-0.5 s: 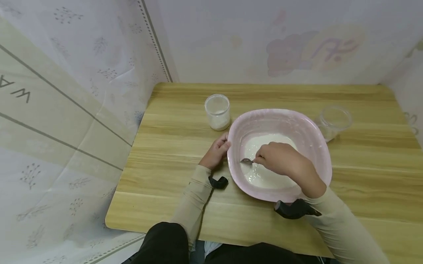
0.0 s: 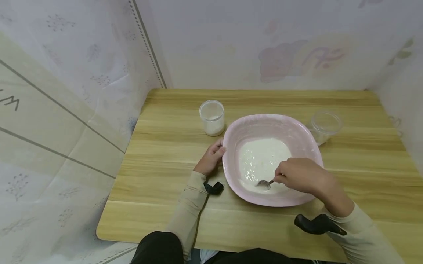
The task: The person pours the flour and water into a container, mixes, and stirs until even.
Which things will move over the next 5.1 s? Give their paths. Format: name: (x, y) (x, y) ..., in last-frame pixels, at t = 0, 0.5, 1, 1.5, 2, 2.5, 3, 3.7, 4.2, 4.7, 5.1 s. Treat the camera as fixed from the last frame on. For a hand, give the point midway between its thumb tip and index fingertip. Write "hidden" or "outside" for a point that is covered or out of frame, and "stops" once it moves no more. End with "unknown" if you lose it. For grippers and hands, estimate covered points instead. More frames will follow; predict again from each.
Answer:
metal spoon: (268, 183) (297, 170) (292, 147) (280, 137) (256, 139) (247, 151) (257, 179) (293, 174) (292, 149) (282, 137) (269, 136)
right hand: (271, 184) (301, 168) (297, 149) (284, 138) (261, 140) (250, 150) (261, 177) (297, 163) (297, 148) (284, 137) (272, 136)

